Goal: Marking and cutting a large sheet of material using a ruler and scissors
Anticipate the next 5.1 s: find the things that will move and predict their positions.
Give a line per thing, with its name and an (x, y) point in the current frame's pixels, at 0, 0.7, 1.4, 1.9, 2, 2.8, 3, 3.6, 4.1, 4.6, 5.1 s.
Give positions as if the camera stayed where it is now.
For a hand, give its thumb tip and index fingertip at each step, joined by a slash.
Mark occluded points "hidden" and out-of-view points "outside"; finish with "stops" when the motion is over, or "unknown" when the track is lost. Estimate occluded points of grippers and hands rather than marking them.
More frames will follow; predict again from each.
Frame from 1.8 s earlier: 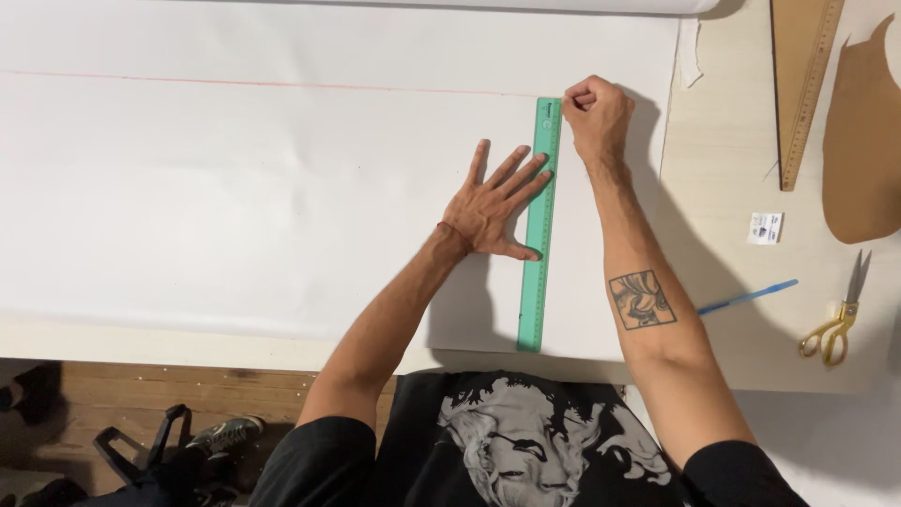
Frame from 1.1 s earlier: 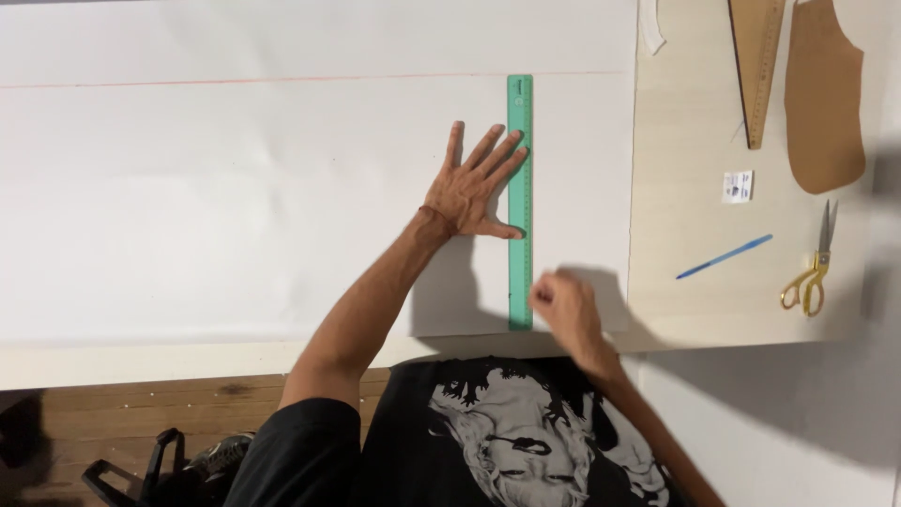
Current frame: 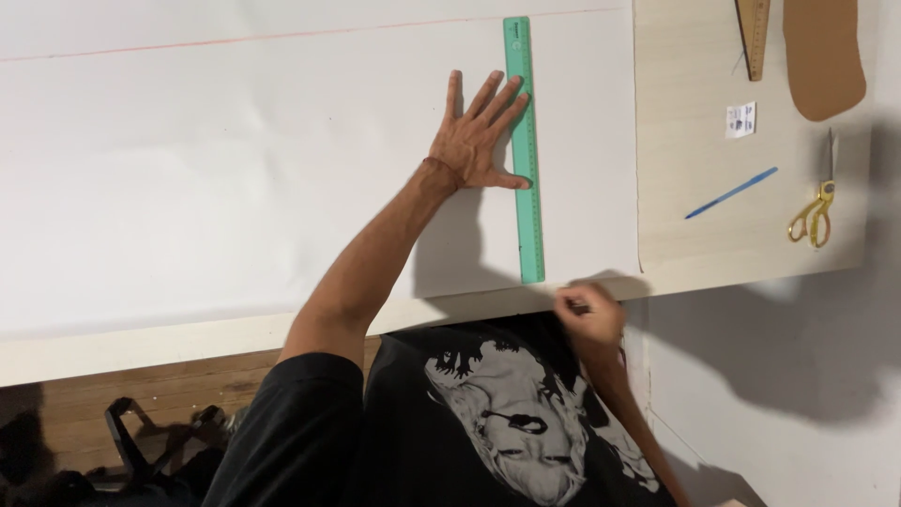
green plastic ruler: (525, 149) (417, 161) (424, 161) stops
small orange marking chalk: (558, 294) (588, 262) (570, 251) (555, 231) (547, 219) (446, 56) (438, 39) (437, 24) (435, 28) (433, 29) (426, 26)
left hand: (530, 188)/(528, 94) (425, 200)/(415, 101) (433, 197)/(422, 101) (433, 200)/(423, 103) (434, 199)/(423, 101) (434, 196)/(424, 97) (433, 197)/(425, 98) stops
right hand: (557, 301)/(557, 296) (590, 266)/(594, 259) (573, 255)/(575, 250) (559, 236)/(562, 230) (548, 222)/(550, 217) (446, 54)/(446, 49) (437, 38)/(437, 32) (435, 26)/(435, 23) (437, 31)/(434, 27) (435, 32)/(431, 30) (431, 27)/(426, 31)

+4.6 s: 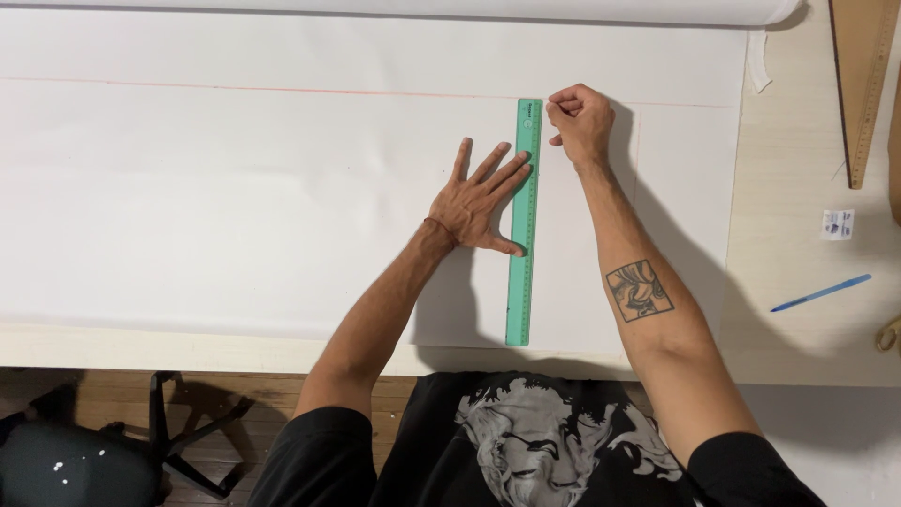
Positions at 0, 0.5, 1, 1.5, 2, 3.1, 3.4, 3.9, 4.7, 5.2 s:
small orange marking chalk: (549, 103) (543, 100) (540, 142) (528, 352) (559, 308) (535, 329) (542, 331) (545, 330) (534, 332) (530, 330)
right hand: (550, 106)/(547, 104) (547, 100)/(543, 104) (538, 140)/(537, 139) (527, 357)/(531, 360) (565, 312)/(562, 309) (536, 335)/(537, 331) (542, 335)/(542, 332) (546, 332)/(548, 326) (534, 337)/(535, 332) (531, 331)/(531, 331)

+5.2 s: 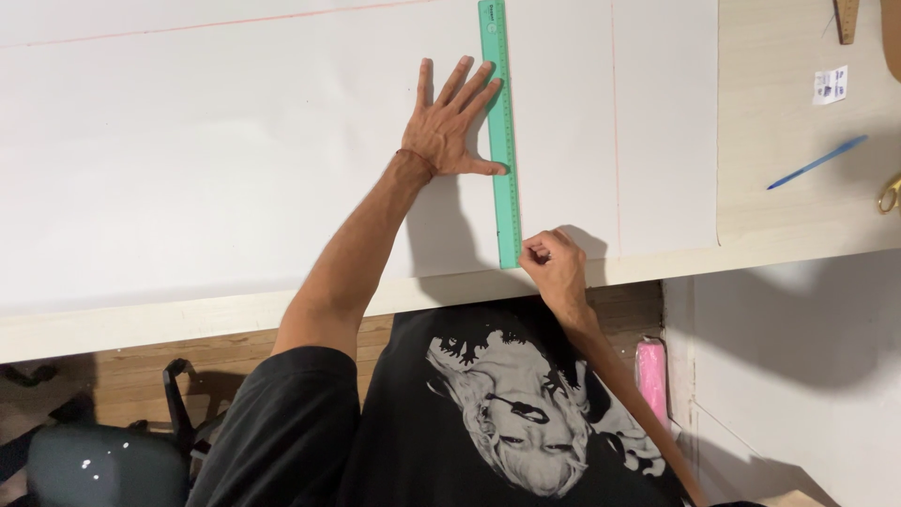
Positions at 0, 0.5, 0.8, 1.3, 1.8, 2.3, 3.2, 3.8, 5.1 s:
green plastic ruler: (501, 134) (499, 134) (449, 134) (389, 146) stops
small orange marking chalk: (524, 249) (543, 271) (592, 259) (561, 238) (542, 233) (532, 232) (495, 183) (419, 43) (397, 17)
left hand: (506, 175)/(499, 78) (504, 176)/(497, 80) (454, 174)/(446, 77) (395, 186)/(383, 88) (404, 178)/(392, 84) (397, 184)/(389, 84) stops
right hand: (525, 251)/(525, 250) (544, 274)/(544, 270) (590, 260)/(593, 255) (560, 243)/(566, 237) (541, 239)/(547, 232) (531, 236)/(535, 234) (495, 187)/(503, 183) (419, 45)/(423, 41) (404, 18)/(401, 18)

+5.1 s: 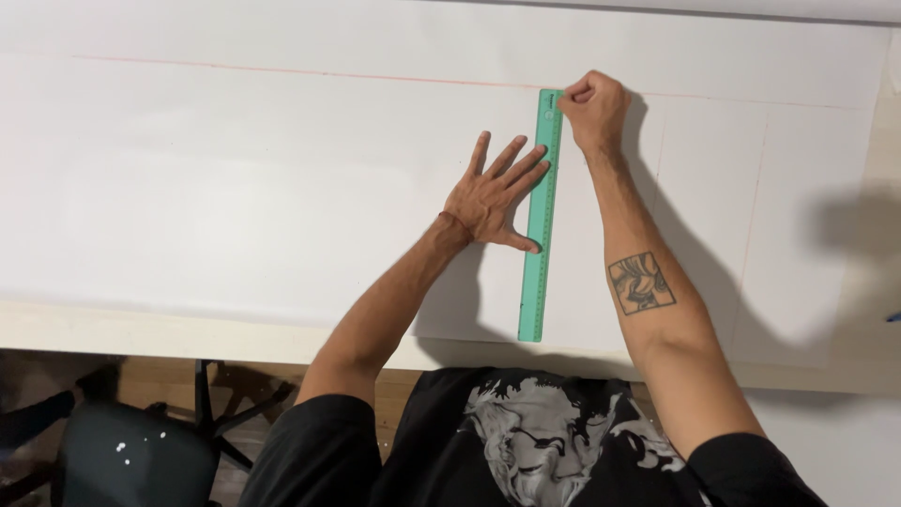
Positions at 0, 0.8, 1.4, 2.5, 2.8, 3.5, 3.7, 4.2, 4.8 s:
green plastic ruler: (541, 215) (542, 217) (449, 213) (441, 213) stops
small orange marking chalk: (560, 97) (554, 339) (642, 309) (573, 303) (572, 300) (518, 210) (490, 152) (535, 160) (532, 158)
left hand: (539, 257)/(548, 161) (542, 255)/(550, 163) (452, 253)/(449, 158) (443, 251)/(448, 158) stops
right hand: (566, 99)/(566, 100) (548, 345)/(551, 335) (646, 313)/(647, 305) (576, 309)/(580, 304) (574, 305)/(578, 300) (520, 211)/(529, 206) (492, 153)/(496, 148) (539, 162)/(544, 157) (534, 160)/(540, 156)

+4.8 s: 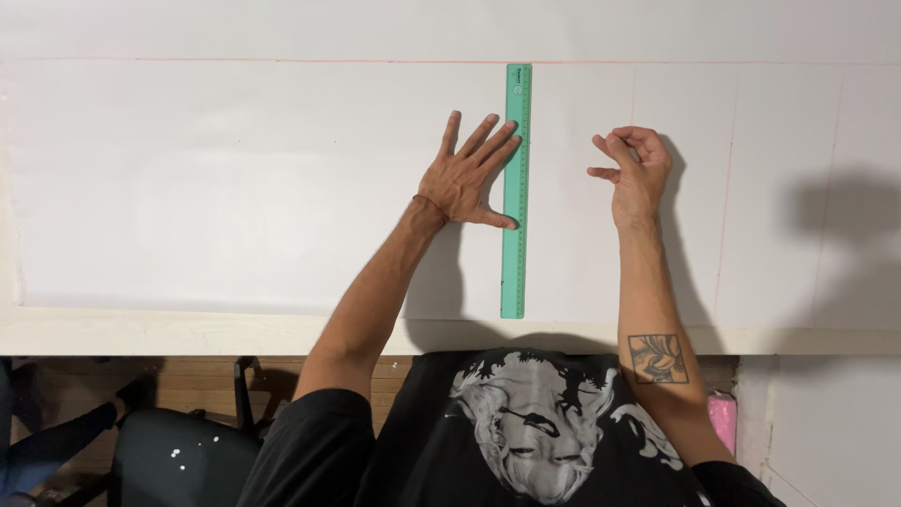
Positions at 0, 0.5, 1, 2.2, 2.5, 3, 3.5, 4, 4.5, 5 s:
green plastic ruler: (515, 192) (517, 193) (515, 192) (469, 185) (419, 194) (420, 195) (416, 193) (416, 193) (417, 194) (421, 199)
small orange marking chalk: (610, 135) (551, 92) (533, 69) (571, 313) (584, 299) (603, 270) (548, 299) (540, 291) (529, 259) (451, 84)
left hand: (520, 229)/(520, 137) (520, 233)/(521, 140) (518, 234)/(518, 137) (471, 224)/(472, 131) (424, 230)/(421, 137) (423, 234)/(421, 139) (420, 232)/(419, 139) (420, 230)/(418, 137) (420, 231)/(420, 139) (423, 237)/(423, 143)
right hand: (612, 137)/(618, 133) (550, 94)/(552, 89) (539, 69)/(533, 70) (570, 321)/(576, 307) (587, 307)/(589, 298) (607, 276)/(610, 269) (551, 304)/(555, 297) (541, 299)/(545, 292) (534, 264)/(542, 256) (449, 83)/(451, 77)

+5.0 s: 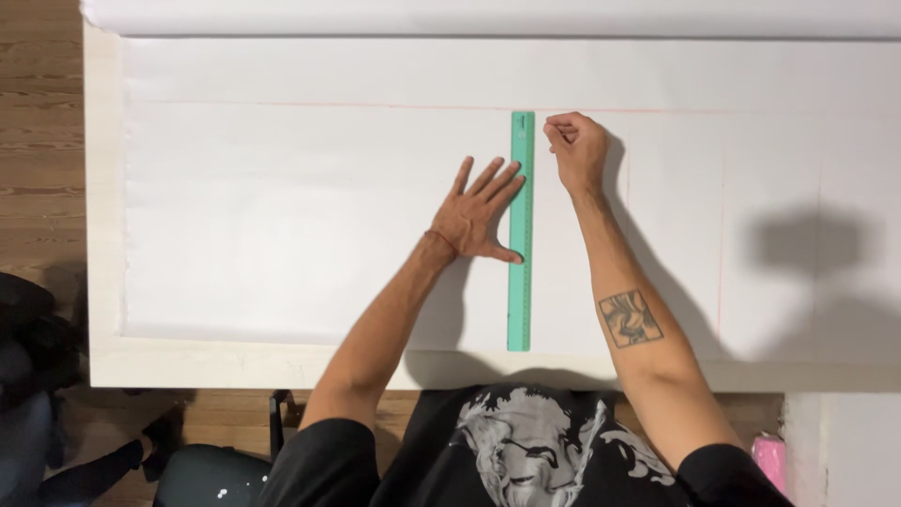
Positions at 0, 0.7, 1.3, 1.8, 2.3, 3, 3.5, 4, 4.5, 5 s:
green plastic ruler: (521, 231) (518, 229) (520, 225) (509, 225) (430, 233) (424, 230) (424, 223) stops
small orange marking chalk: (548, 124) (531, 116) (533, 357) (593, 306) (583, 296) (543, 328) (535, 318) (533, 310) (526, 308) (471, 149)
left hand: (523, 267)/(524, 178) (523, 264)/(522, 175) (523, 262)/(523, 173) (514, 259)/(510, 171) (436, 267)/(429, 181) (429, 264)/(427, 178) (430, 256)/(428, 176) unknown
right hand: (545, 124)/(547, 118) (531, 117)/(533, 115) (533, 363)/(539, 368) (599, 312)/(597, 307) (587, 299)/(595, 290) (546, 334)/(552, 326) (537, 322)/(543, 316) (536, 315)/(542, 308) (531, 313)/(536, 307) (469, 150)/(476, 145)

